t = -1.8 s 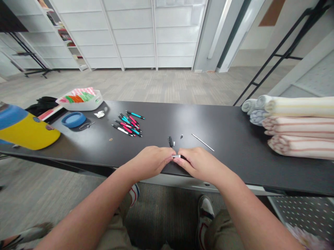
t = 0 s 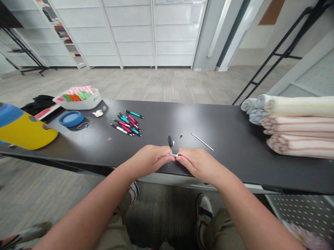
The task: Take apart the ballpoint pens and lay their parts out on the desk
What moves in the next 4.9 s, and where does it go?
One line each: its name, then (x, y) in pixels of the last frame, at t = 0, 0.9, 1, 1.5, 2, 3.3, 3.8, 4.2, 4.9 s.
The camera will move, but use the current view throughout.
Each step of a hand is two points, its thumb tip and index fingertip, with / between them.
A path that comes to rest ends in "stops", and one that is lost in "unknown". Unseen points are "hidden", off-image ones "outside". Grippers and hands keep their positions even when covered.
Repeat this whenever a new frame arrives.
white pen barrel with black end: (175, 156) (175, 154) (174, 154) (174, 152) (178, 168) (176, 148) (175, 150) stops
left hand: (173, 157)/(166, 161) (173, 158)/(167, 159) (173, 158)/(167, 159) (170, 155)/(167, 159) (179, 170)/(177, 180) (175, 153)/(170, 150) (176, 156)/(168, 154) stops
right hand: (177, 158)/(182, 165) (175, 163)/(179, 162) (177, 157)/(180, 161) (181, 150)/(183, 162) (189, 165)/(197, 180) (179, 151)/(176, 148) (182, 150)/(177, 149) (181, 152)/(178, 151) (186, 149)/(179, 151)

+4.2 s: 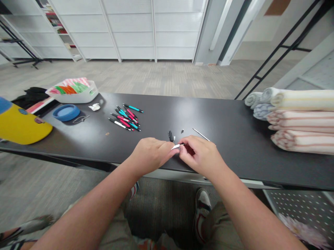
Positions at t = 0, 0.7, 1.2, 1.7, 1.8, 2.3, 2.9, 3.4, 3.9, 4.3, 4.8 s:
white pen barrel with black end: (176, 147) (178, 147) (178, 146) (179, 147) (179, 147) (181, 147) (180, 146) (178, 131) (230, 116) (237, 128) (242, 131)
left hand: (177, 152)/(168, 150) (178, 154)/(169, 151) (178, 152)/(171, 157) (177, 149)/(168, 157) (178, 149)/(168, 157) (177, 149)/(167, 157) (176, 148)/(168, 156) (167, 134)/(165, 128) (165, 136)/(164, 136) (171, 142)/(170, 137) (169, 140)/(169, 137)
right hand: (182, 148)/(179, 147) (187, 145)/(180, 147) (178, 145)/(187, 157) (178, 145)/(189, 155) (178, 145)/(189, 156) (191, 135)/(184, 155) (189, 137)/(183, 153) (191, 134)/(190, 135) (235, 121)/(234, 125) (240, 134)/(244, 136) (191, 152)/(189, 152)

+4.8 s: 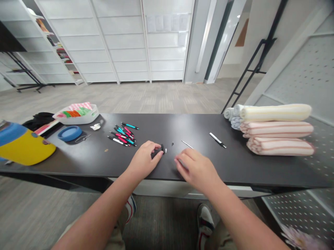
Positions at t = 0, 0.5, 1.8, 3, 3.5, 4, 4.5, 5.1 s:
white pen barrel with black end: (217, 140) (217, 140) (205, 133) (159, 142) (162, 146) (162, 144) (164, 148) (166, 149)
left hand: (162, 152)/(162, 149) (159, 155)/(158, 151) (162, 147)/(161, 149) (162, 143)/(165, 146) (167, 149)/(168, 146) (162, 147)/(164, 144) (166, 153)/(167, 149) (166, 153)/(168, 150)
right hand: (179, 161)/(179, 161) (186, 153)/(187, 151) (208, 139)/(211, 139) (193, 146)/(195, 149) (193, 143)/(190, 139) (189, 139)/(191, 139) (183, 144)/(186, 144) (179, 148)/(180, 148)

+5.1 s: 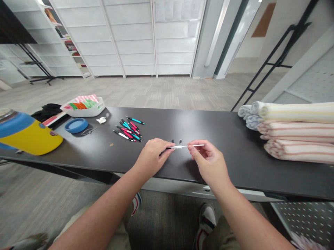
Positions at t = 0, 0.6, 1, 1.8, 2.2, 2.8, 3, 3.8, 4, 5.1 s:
white pen barrel with black end: (175, 147) (176, 147) (176, 148) (177, 149) (177, 149) (177, 149) (177, 149) (166, 143) (166, 143) (170, 146)
thin white ink refill: (193, 146) (189, 148) (188, 148) (188, 148) (188, 149) (187, 150) (187, 150) (202, 140) (199, 142) (184, 153)
left hand: (173, 151)/(175, 148) (174, 151)/(176, 148) (173, 152)/(176, 150) (174, 152)/(176, 150) (174, 153)/(176, 150) (174, 153)/(176, 150) (174, 153)/(176, 151) (165, 145)/(169, 143) (165, 145)/(168, 142) (167, 149)/(172, 145)
right hand: (189, 147)/(189, 146) (188, 149)/(188, 148) (187, 150)/(186, 149) (188, 149)/(186, 150) (187, 150)/(186, 150) (186, 151)/(185, 151) (185, 152)/(183, 151) (216, 140)/(214, 142) (212, 141)/(210, 142) (191, 161)/(189, 158)

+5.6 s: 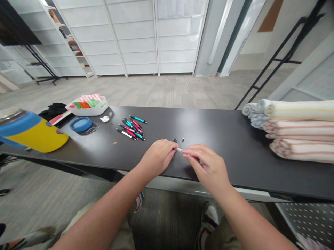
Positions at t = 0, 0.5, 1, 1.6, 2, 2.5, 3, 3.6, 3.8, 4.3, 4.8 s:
white pen barrel with black end: (178, 149) (179, 149) (168, 137) (167, 135) (174, 144) (168, 140) (176, 149) (174, 150) (172, 150) (166, 151) (162, 148)
thin white ink refill: (185, 153) (185, 151) (171, 132) (169, 129) (185, 143) (201, 137) (198, 141) (198, 142) (197, 142) (197, 142) (191, 145)
left hand: (175, 152)/(179, 150) (177, 153)/(179, 151) (169, 142)/(170, 140) (169, 140)/(168, 138) (173, 147)/(175, 145) (169, 145)/(171, 143) (178, 152)/(179, 147) (177, 154)/(177, 148) (176, 152)/(175, 150) (171, 152)/(170, 153) (170, 147)/(170, 149)
right hand: (186, 156)/(181, 154) (187, 153)/(183, 152) (186, 151)/(184, 145) (184, 152)/(182, 148) (183, 148)/(184, 139) (211, 136)/(210, 141) (205, 139)/(207, 143) (205, 139)/(207, 144) (205, 139)/(207, 144) (204, 139)/(206, 144) (198, 142)/(199, 147)

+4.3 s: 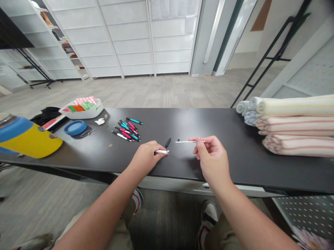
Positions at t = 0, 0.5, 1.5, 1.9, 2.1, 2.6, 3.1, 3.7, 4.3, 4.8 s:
white pen barrel with black end: (162, 151) (157, 148) (155, 148) (157, 151) (157, 150) (153, 149) (154, 151) (155, 152) (155, 152) (158, 158)
thin white ink refill: (191, 142) (185, 145) (181, 147) (181, 149) (181, 149) (181, 148) (180, 150) (180, 150) (181, 152) (179, 154)
right hand: (197, 139)/(200, 144) (191, 142)/(193, 146) (188, 148)/(190, 151) (187, 149)/(189, 151) (187, 149)/(188, 150) (186, 149)/(187, 149) (185, 151)/(185, 151) (184, 151)/(184, 150) (193, 150)/(185, 150) (173, 157)/(171, 156)

